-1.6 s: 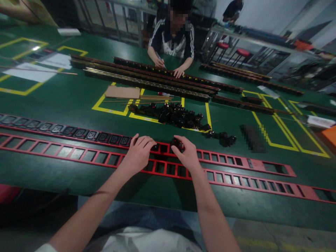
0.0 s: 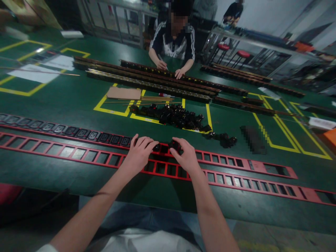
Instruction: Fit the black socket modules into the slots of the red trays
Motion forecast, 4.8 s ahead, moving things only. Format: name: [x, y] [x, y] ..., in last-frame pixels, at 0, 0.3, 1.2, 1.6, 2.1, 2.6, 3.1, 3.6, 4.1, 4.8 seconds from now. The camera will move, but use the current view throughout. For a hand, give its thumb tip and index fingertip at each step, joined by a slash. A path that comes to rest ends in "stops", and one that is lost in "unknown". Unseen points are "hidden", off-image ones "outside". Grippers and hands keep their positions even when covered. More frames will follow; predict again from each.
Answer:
black socket module: [175, 146] [171, 149] [168, 149] [168, 149] [168, 149] [169, 149] [165, 148] stops
right hand: [172, 148]/[171, 139] [167, 152]/[165, 141] [166, 153]/[164, 143] [166, 153]/[164, 144] [166, 152]/[164, 143] [167, 152]/[165, 145] [166, 153]/[166, 152] [167, 152]/[166, 150] [167, 152]/[164, 146] [206, 139]/[211, 130]

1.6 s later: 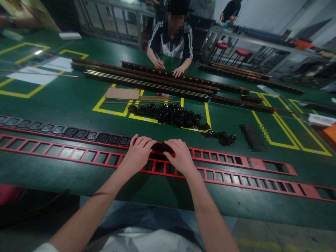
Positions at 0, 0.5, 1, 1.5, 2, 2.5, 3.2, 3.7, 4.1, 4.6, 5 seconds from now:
black socket module: [211, 134] [211, 134] [211, 134] [211, 134] [211, 134] [211, 134] [211, 134] [210, 137] [198, 137] [186, 143] [186, 142]
left hand: [149, 148]/[156, 143] [150, 148]/[156, 143] [150, 148]/[156, 143] [150, 148]/[156, 144] [150, 148]/[156, 145] [150, 148]/[156, 145] [151, 149]/[156, 142] [149, 148]/[156, 143] [147, 148]/[156, 141] [152, 151]/[160, 148] [153, 152]/[161, 149]
right hand: [165, 151]/[162, 143] [164, 151]/[162, 142] [166, 151]/[164, 144] [165, 152]/[165, 151] [166, 151]/[165, 149] [165, 151]/[163, 145] [204, 138]/[209, 128] [205, 139]/[207, 136] [196, 141]/[195, 132] [184, 148]/[185, 137] [184, 148]/[182, 139]

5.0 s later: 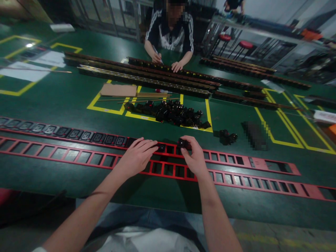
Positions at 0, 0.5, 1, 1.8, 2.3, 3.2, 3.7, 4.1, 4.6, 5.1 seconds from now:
black socket module: [184, 144] [180, 146] [179, 149] [173, 150] stops
right hand: [183, 148]/[180, 139] [180, 150]/[180, 145] [180, 153]/[174, 139] [178, 149]/[172, 144] [175, 152]/[171, 145] [174, 153]/[174, 151] [174, 153]/[174, 151] [174, 152]/[174, 151] [174, 153]/[171, 151] [173, 153]/[171, 148]

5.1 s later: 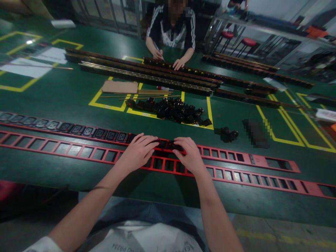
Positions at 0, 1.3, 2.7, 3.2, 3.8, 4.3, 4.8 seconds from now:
black socket module: [224, 132] [224, 132] [225, 133] [215, 136] [187, 140] [185, 143] [184, 146]
right hand: [175, 149]/[173, 145] [173, 150]/[171, 144] [224, 135]/[227, 125] [210, 133]/[210, 130] [185, 144]/[186, 134] [183, 148]/[182, 139] [181, 149]/[179, 141]

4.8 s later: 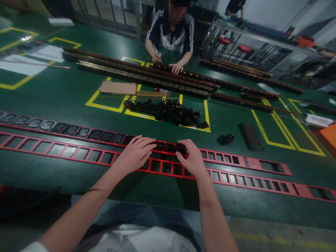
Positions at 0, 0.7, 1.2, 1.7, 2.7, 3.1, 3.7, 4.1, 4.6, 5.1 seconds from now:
left hand: [150, 151]/[157, 147] [150, 151]/[157, 147] [150, 150]/[157, 147] [150, 150]/[156, 147] [150, 150]/[156, 147] [150, 150]/[157, 147] [149, 149]/[155, 142] [151, 149]/[153, 138] [153, 155]/[160, 149] [153, 154]/[160, 148]

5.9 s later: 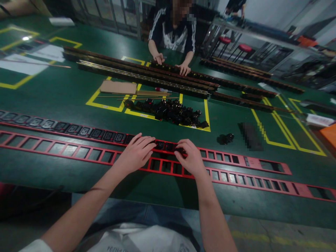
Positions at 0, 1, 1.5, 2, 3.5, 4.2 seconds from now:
black socket module: [222, 139] [222, 139] [222, 139] [222, 139] [214, 140] [213, 141]
right hand: [177, 151]/[176, 150] [178, 150]/[179, 152] [179, 148]/[181, 152] [179, 148]/[183, 154] [209, 140]/[215, 134] [207, 142]/[211, 138]

